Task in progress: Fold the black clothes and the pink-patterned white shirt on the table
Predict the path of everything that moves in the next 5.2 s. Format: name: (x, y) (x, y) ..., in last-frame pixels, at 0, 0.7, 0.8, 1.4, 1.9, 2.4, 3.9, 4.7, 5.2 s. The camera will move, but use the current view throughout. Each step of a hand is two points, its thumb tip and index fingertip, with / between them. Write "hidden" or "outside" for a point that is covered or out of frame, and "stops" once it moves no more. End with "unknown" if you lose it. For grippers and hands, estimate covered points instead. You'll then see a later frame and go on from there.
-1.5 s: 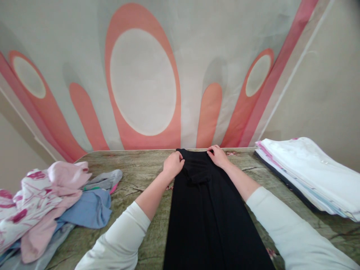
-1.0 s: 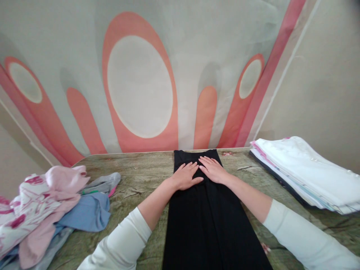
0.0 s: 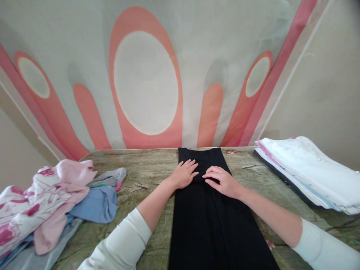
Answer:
black T-shirt with colorful print: (210, 210) (210, 211) (210, 210) (211, 209) (211, 210) (211, 209) (209, 201) stops
left hand: (198, 173)/(200, 165) (198, 173)/(199, 165) (197, 172)/(199, 166) (196, 184)/(203, 180) (197, 185)/(202, 178) (194, 180)/(198, 178) (204, 190)/(205, 180) (197, 177)/(199, 180) (190, 162)/(190, 156)
right hand: (207, 181)/(202, 178) (208, 186)/(206, 187) (208, 188)/(204, 189) (215, 175)/(210, 174) (212, 181)/(210, 179) (213, 180)/(212, 180) (196, 162)/(194, 156) (204, 158)/(205, 151) (203, 158)/(205, 151)

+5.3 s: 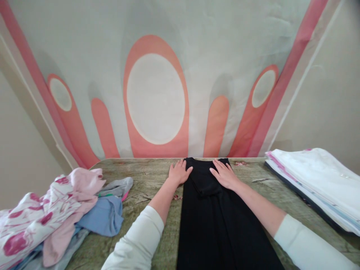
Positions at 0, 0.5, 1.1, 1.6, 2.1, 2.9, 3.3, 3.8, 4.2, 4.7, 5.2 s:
black T-shirt with colorful print: (218, 215) (218, 215) (218, 214) (217, 215) (217, 218) (217, 218) (217, 218) (216, 217) (214, 212) (214, 213) (215, 208)
left hand: (192, 169)/(188, 162) (189, 162)/(184, 157) (185, 158)/(185, 155) (186, 162)/(182, 154) (203, 168)/(201, 163) (202, 174)/(195, 165) (189, 183)/(189, 177) (187, 184)/(184, 182) (188, 186)/(188, 179) (189, 186)/(190, 181) (188, 160)/(186, 159)
right hand: (211, 170)/(212, 162) (211, 170)/(212, 162) (211, 169)/(212, 164) (214, 168)/(215, 162) (218, 168)/(218, 162) (219, 169)/(220, 162) (210, 175)/(206, 167) (196, 164)/(193, 161) (189, 160)/(189, 161) (194, 156)/(194, 157) (201, 163)/(202, 164)

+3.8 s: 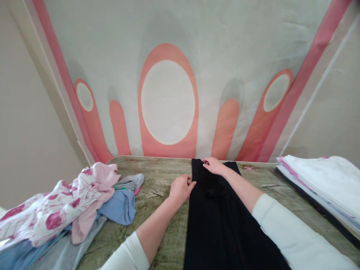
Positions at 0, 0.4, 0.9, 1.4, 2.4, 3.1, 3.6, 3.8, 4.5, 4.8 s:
black T-shirt with colorful print: (223, 216) (220, 212) (220, 212) (221, 207) (223, 208) (223, 209) (223, 209) (223, 209) (224, 210) (226, 211)
left hand: (195, 182)/(192, 181) (196, 185)/(196, 178) (197, 185)/(197, 180) (196, 160)/(194, 159) (196, 159)/(194, 153) (196, 160)/(193, 154) (199, 166)/(194, 154) (198, 167)/(194, 154) (205, 166)/(200, 167) (205, 169)/(202, 169)
right hand: (204, 164)/(201, 162) (197, 161)/(197, 161) (202, 157)/(202, 158) (209, 164)/(210, 165) (214, 161)/(214, 162) (211, 165)/(216, 168) (215, 165)/(215, 167) (216, 164)/(216, 166) (227, 168)/(225, 160) (228, 171)/(227, 164)

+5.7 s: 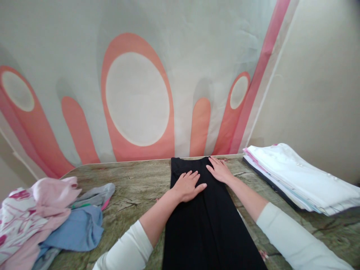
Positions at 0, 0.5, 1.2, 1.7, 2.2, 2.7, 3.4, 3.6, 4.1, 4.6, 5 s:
black T-shirt with colorful print: (202, 214) (202, 214) (202, 214) (202, 214) (202, 214) (202, 214) (212, 254) (211, 243) (207, 220) stops
left hand: (205, 185)/(202, 175) (188, 198)/(195, 185) outside outside outside (192, 245)/(198, 220) (182, 173)/(167, 160) (180, 168)/(172, 155) (177, 158)/(172, 152) (195, 213)/(197, 201) outside/(211, 242)
right hand: (207, 165)/(209, 158) (205, 181)/(203, 169) outside outside outside outside (215, 178)/(218, 171) (215, 170)/(215, 167) (211, 160)/(213, 161) (209, 195)/(205, 185) (228, 248)/(214, 237)

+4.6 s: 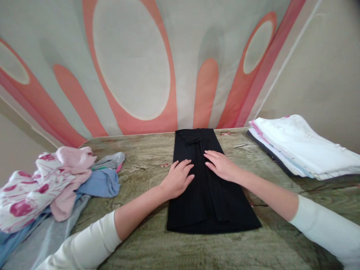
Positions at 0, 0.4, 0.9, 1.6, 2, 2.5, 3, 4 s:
left hand: (193, 176)/(196, 167) (196, 214)/(205, 196) (195, 214)/(203, 195) (197, 216)/(203, 196) (196, 217)/(203, 196) (197, 217)/(202, 196) (195, 216)/(204, 202) (191, 233)/(196, 230)
right hand: (208, 163)/(204, 155) (219, 200)/(208, 192) (206, 198)/(204, 199) (204, 201)/(205, 202) (204, 202)/(204, 202) (205, 200)/(207, 202) (213, 195)/(200, 198) (230, 226)/(221, 223)

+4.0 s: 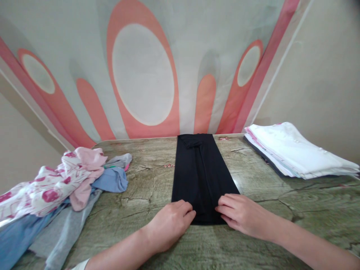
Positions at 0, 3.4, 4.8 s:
black T-shirt with colorful print: (202, 178) (200, 155) (197, 156)
left hand: (191, 219)/(195, 218) (181, 139)/(186, 143) (177, 139)/(177, 136)
right hand: (224, 215)/(217, 214) (214, 145)/(211, 147) (203, 135)/(205, 132)

